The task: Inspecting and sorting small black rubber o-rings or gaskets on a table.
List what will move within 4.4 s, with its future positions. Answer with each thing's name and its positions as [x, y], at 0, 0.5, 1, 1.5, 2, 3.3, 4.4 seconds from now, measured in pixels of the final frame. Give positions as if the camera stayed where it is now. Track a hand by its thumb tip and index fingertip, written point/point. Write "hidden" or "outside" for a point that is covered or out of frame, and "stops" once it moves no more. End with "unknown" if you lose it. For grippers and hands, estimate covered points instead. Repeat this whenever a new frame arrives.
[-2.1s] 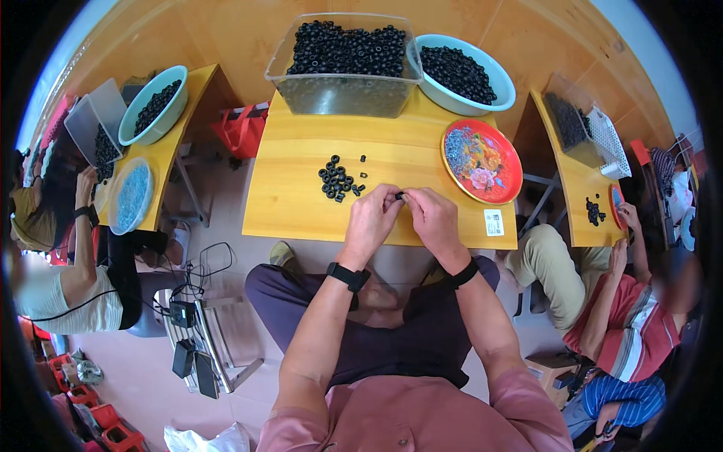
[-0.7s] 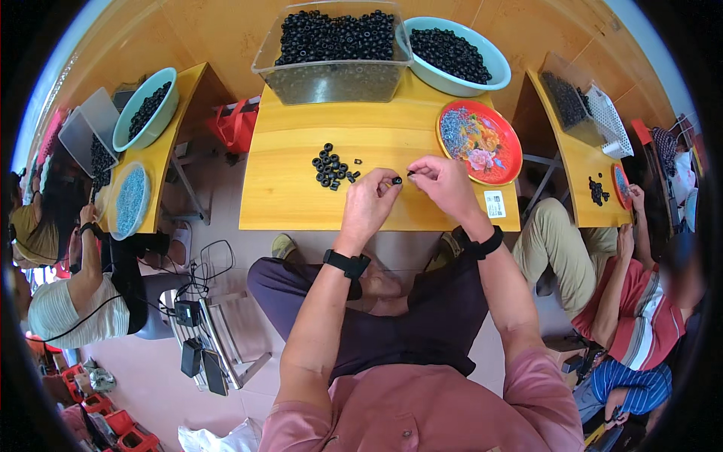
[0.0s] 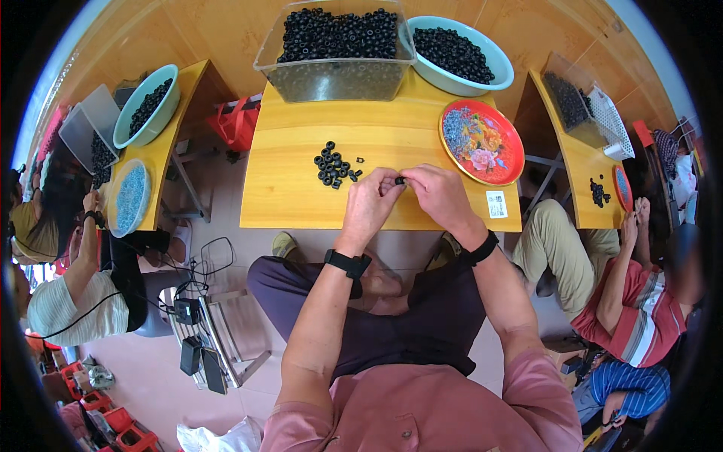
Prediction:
black plastic ring: [330, 145] [330, 145] [330, 145] [330, 145] [330, 145] [330, 145] [359, 132]
left hand: [401, 186]/[394, 176] [401, 187]/[394, 179] [398, 182]/[391, 180] [404, 190]/[397, 172] [404, 198]/[395, 183] [414, 201]/[402, 204] [412, 197]/[403, 198]
right hand: [411, 179]/[406, 174] [410, 175]/[406, 172] [406, 182]/[400, 176] [406, 182]/[407, 178] [404, 192]/[404, 189] [490, 58]/[491, 41] [368, 132]/[367, 129]

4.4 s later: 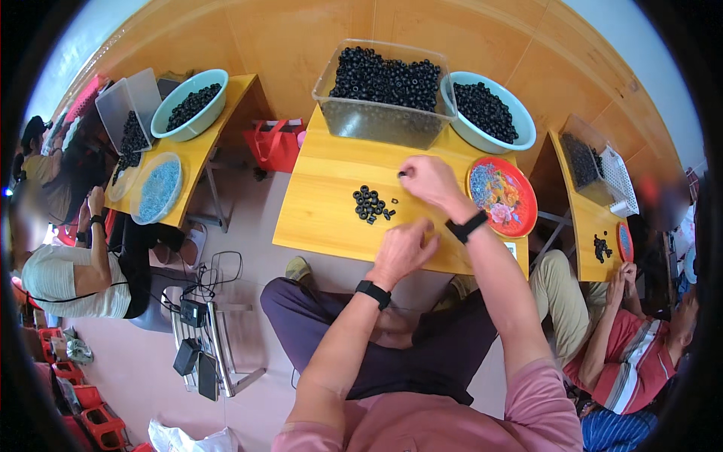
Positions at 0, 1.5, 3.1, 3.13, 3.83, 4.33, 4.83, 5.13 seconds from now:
black plastic ring: [402, 174] [431, 223] [428, 217] [427, 216] [425, 216] [429, 217] [434, 225] [437, 227]
small metal spring: hidden hidden [457, 214] [449, 215] [432, 219] [432, 227] [439, 224] [439, 228]
left hand: [438, 240]/[430, 240] [426, 229]/[423, 220] [417, 228]/[414, 218] [418, 224]/[415, 216] [423, 220]/[420, 212] [426, 223]/[422, 215] [429, 231]/[425, 223] [432, 233]/[428, 225]
right hand: [407, 175]/[406, 172] [516, 194]/[510, 190] [460, 207]/[460, 208] [454, 209]/[453, 210] [439, 224]/[437, 218] [435, 229]/[436, 222] [441, 224]/[442, 224] [442, 226]/[442, 226]

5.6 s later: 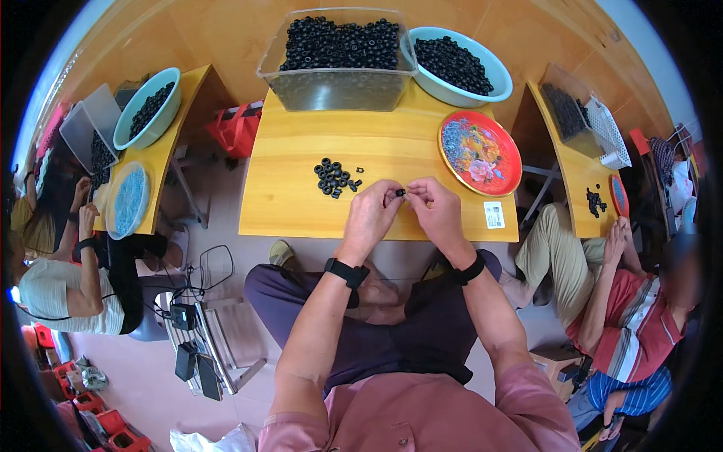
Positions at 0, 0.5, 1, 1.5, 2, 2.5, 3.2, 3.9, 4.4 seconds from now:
black plastic ring: [400, 192] [398, 193] [411, 202] [398, 190] [398, 191] [400, 191] [401, 190] [394, 188] [400, 192]
small black plastic insert: [359, 169] [359, 169] [383, 176] [408, 184] [407, 189] [407, 190] hidden hidden hidden
right hand: [408, 192]/[408, 188] [404, 190]/[409, 186] [367, 163]/[360, 160] [411, 181]/[409, 178] [414, 192]/[411, 184] [413, 189]/[409, 183] [412, 188]/[409, 182] [405, 187]/[397, 183] [408, 185]/[408, 179]

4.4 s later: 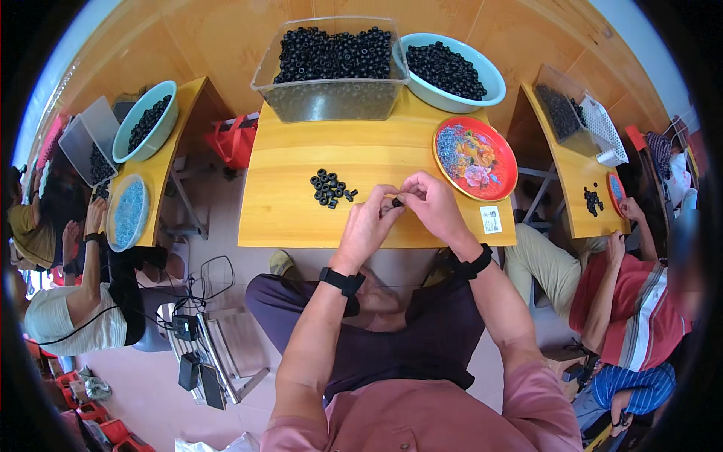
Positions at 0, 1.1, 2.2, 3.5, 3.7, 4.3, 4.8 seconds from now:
black plastic ring: hidden hidden [345, 182] [393, 207] stops
left hand: [400, 210]/[393, 195] [396, 219]/[386, 209] [413, 219]/[400, 220] [394, 213]/[390, 203] stops
right hand: [404, 194]/[405, 189] [391, 213]/[394, 209] [353, 180]/[351, 178] [426, 185]/[421, 181] [488, 157]/[482, 156] [487, 174]/[484, 171] [470, 173]/[467, 170]

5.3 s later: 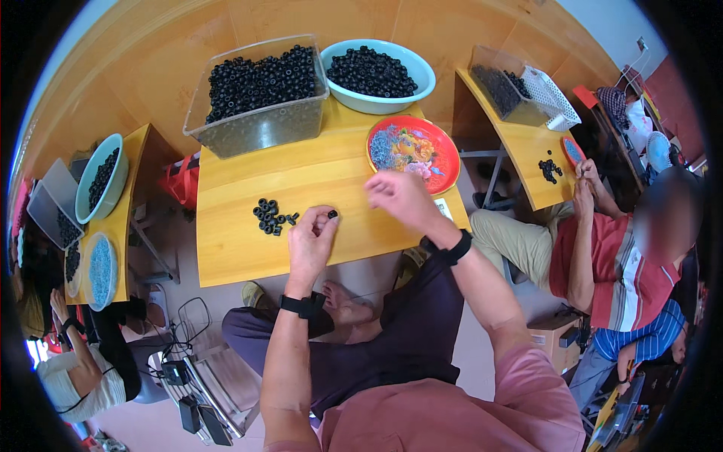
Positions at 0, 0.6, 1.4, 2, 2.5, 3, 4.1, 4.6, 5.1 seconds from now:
black plastic ring: [332, 214] [335, 214] [339, 215] [340, 213] [363, 232] [342, 215] stops
small metal spring: [367, 197] [345, 216] [348, 212] hidden hidden hidden hidden hidden hidden
small black plastic insert: hidden [298, 215] [298, 215] [298, 215] [299, 214] hidden [357, 208] [346, 212] hidden
left hand: [336, 219]/[331, 212] [337, 219]/[331, 212] [340, 219]/[334, 211] [342, 217]/[335, 208] [359, 237]/[360, 228] [345, 219]/[340, 210] stops
right hand: [374, 194]/[369, 188] [349, 215]/[353, 209] [352, 212]/[353, 207] [347, 210]/[349, 204] [311, 207]/[306, 201] [348, 193]/[347, 189] [360, 211]/[360, 203] [357, 210]/[352, 202] [356, 212]/[350, 208]

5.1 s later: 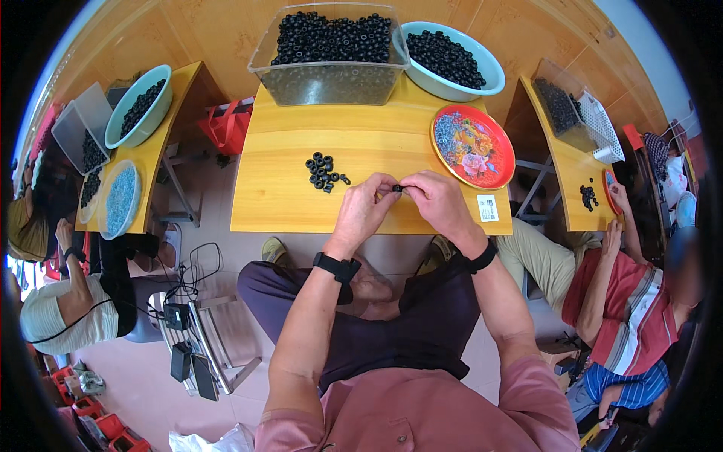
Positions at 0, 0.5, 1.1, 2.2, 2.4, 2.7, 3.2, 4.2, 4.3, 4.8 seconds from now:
black plastic ring: [396, 188] [397, 188] [392, 184] [395, 201] [395, 202] [394, 203] [398, 201] hidden hidden hidden
black plastic ring: hidden hidden hidden hidden hidden hidden hidden [331, 160] [331, 158] [375, 161]
left hand: [397, 195]/[391, 183] [397, 194]/[391, 185] [394, 190]/[388, 185] [404, 206]/[394, 195] [405, 206]/[391, 199] [402, 204]/[389, 200] [408, 206]/[389, 201] [404, 203]/[392, 201] [405, 203]/[392, 201] [403, 197]/[394, 195]
right hand: [410, 188]/[405, 182] [409, 186]/[404, 182] [402, 182]/[396, 178] [402, 200]/[400, 197] [401, 201]/[401, 199] [397, 199]/[397, 196] [399, 196]/[398, 194] [342, 154]/[329, 154] [343, 155]/[331, 154] [380, 160]/[376, 152]

